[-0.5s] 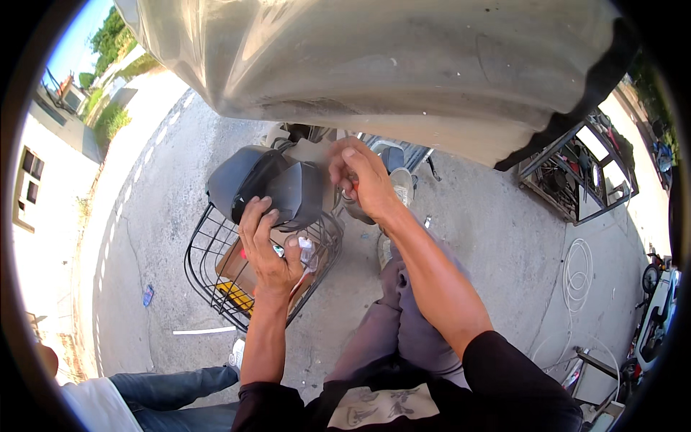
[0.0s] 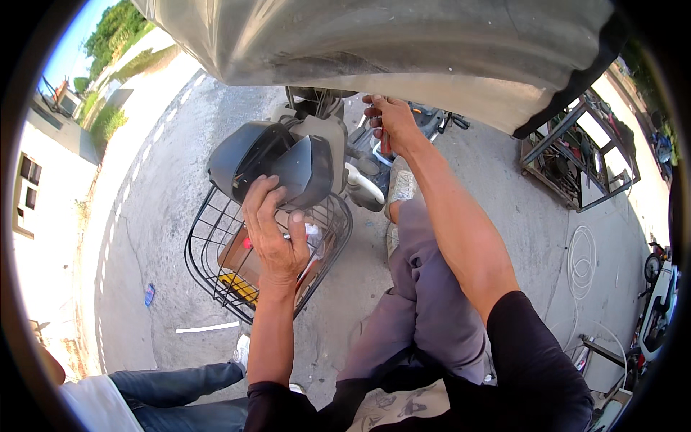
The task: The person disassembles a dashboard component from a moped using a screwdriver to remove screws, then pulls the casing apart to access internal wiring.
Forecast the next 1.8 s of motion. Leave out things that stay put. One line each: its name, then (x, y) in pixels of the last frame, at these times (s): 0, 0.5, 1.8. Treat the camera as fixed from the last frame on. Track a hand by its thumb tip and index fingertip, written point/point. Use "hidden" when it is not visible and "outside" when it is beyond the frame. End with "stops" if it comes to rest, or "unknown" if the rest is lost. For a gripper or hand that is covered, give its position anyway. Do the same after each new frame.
red-handled screwdriver: (384, 140) hidden (473, 199)
left hand: (295, 208)/(281, 188) (303, 219)/(290, 199) (292, 210)/(281, 190)
right hand: (371, 96)/(361, 105) (335, 102)/(337, 107) (468, 205)/(468, 198)

